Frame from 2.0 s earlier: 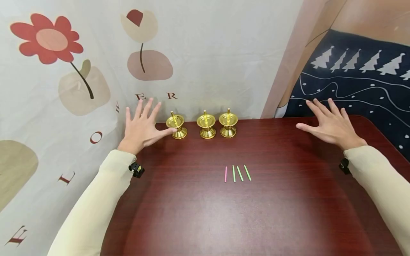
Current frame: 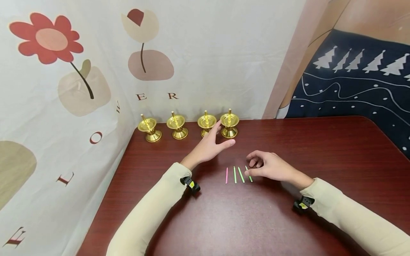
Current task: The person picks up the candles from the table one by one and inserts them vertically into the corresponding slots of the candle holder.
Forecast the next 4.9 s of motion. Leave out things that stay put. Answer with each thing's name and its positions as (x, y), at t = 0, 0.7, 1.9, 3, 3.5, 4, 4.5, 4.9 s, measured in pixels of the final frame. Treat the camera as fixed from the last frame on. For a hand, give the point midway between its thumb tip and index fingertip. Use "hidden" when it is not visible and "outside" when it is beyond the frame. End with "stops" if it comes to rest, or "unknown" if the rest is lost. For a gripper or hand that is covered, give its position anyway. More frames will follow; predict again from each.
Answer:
gold candle holder: (229, 124) (229, 124) (229, 124) (231, 124) (231, 126) (234, 129) (239, 134) (245, 138)
pink candle: (227, 176) (227, 176) (228, 173) (224, 173) (232, 157) (234, 150) (245, 135) (256, 122)
left hand: (222, 129) (226, 124) (223, 119) (223, 118) (224, 121) (227, 125) (234, 130) (241, 135)
right hand: (241, 167) (242, 172) (223, 177) (226, 174) (233, 163) (232, 154) (239, 140) (248, 129)

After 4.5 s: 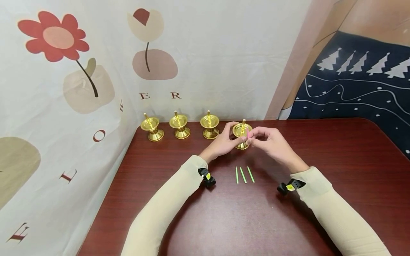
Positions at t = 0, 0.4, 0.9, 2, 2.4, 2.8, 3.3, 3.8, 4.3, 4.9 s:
gold candle holder: (242, 134) (248, 138) (251, 143) (251, 145) (252, 146) (255, 146) (267, 146) (280, 146) (290, 146) (298, 146)
pink candle: (248, 136) (260, 123) (259, 121) (257, 126) (257, 126) (262, 126) (276, 125) (292, 125) (302, 125) (312, 125)
left hand: (237, 131) (243, 135) (247, 140) (247, 143) (243, 148) (228, 143) (205, 134) (199, 122) (203, 120) (204, 119)
right hand: (242, 140) (251, 130) (250, 126) (246, 135) (242, 142) (244, 142) (257, 142) (270, 142) (280, 141) (288, 141)

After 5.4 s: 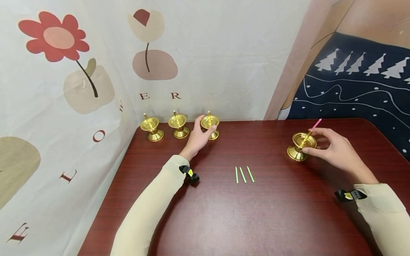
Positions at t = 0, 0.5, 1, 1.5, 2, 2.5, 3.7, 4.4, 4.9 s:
gold candle holder: (210, 126) (214, 130) (221, 134) (224, 137) (225, 138) (226, 140) (231, 141) (240, 144) (242, 145)
green candle: (236, 175) (236, 175) (236, 175) (236, 173) (232, 172) (231, 174) (240, 146) (245, 122) (246, 122)
left hand: (204, 120) (208, 124) (216, 129) (219, 132) (220, 134) (221, 135) (227, 137) (236, 140) (238, 141)
right hand: (301, 141) (290, 148) (249, 163) (231, 178) (230, 179) (231, 176) (238, 151) (239, 128) (240, 129)

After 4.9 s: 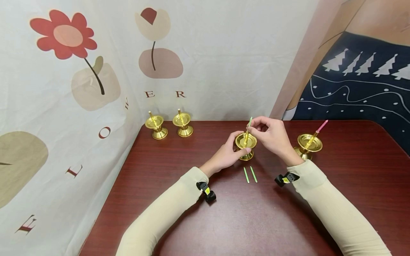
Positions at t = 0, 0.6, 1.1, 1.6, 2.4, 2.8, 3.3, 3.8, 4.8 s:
gold candle holder: (246, 145) (245, 145) (247, 146) (256, 146) (273, 145) (276, 145) (279, 144) (283, 143) (283, 143)
gold candle holder: (183, 124) (183, 124) (183, 124) (183, 124) (183, 124) (183, 124) (187, 125) (193, 128) (216, 134)
green candle: (250, 122) (249, 126) (250, 126) (262, 126) (281, 125) (285, 125) (288, 124) stops
left hand: (242, 141) (242, 141) (236, 144) (205, 133) (172, 118) (173, 118) (179, 118) (187, 122) (211, 129)
right hand: (245, 128) (241, 132) (236, 141) (246, 140) (263, 139) (266, 139) (273, 137) (276, 148) (240, 179)

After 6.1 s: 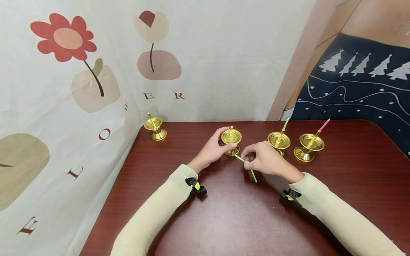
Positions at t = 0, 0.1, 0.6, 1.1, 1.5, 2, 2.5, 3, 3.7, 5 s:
gold candle holder: (231, 140) (232, 141) (235, 142) (238, 143) (238, 144) (238, 144) (238, 144) (238, 144) (240, 144) (252, 143)
green candle: (241, 159) (240, 154) (241, 131) (241, 121) (241, 121) (241, 123) (241, 124) (240, 124) (242, 124) (257, 123)
green candle: (254, 176) (254, 176) (254, 176) (254, 176) (254, 176) (254, 176) (254, 176) (254, 176) (254, 176) (240, 174)
left hand: (228, 136) (229, 137) (232, 138) (234, 139) (235, 139) (235, 139) (235, 139) (235, 140) (237, 139) (246, 138)
right hand: (240, 163) (240, 158) (238, 136) (237, 126) (236, 126) (236, 127) (236, 128) (236, 128) (247, 162) (237, 179)

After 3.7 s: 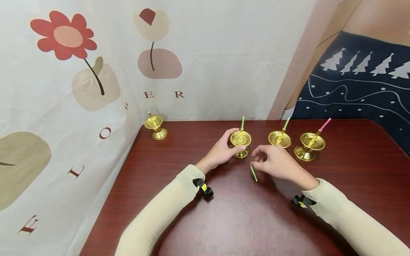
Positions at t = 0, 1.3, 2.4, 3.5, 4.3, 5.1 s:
gold candle holder: (241, 143) (253, 142) stops
gold candle holder: (156, 127) (156, 127) (156, 126) (173, 131) (196, 137) (217, 143)
green candle: (243, 123) (257, 122) stops
green candle: (254, 174) (240, 173) (239, 176) (238, 173) (236, 160) (228, 135)
left hand: (238, 138) (247, 137) (146, 117) (165, 125) (191, 132) (213, 138)
right hand: (247, 161) (238, 179) (240, 179) (241, 177) (235, 167) (225, 142)

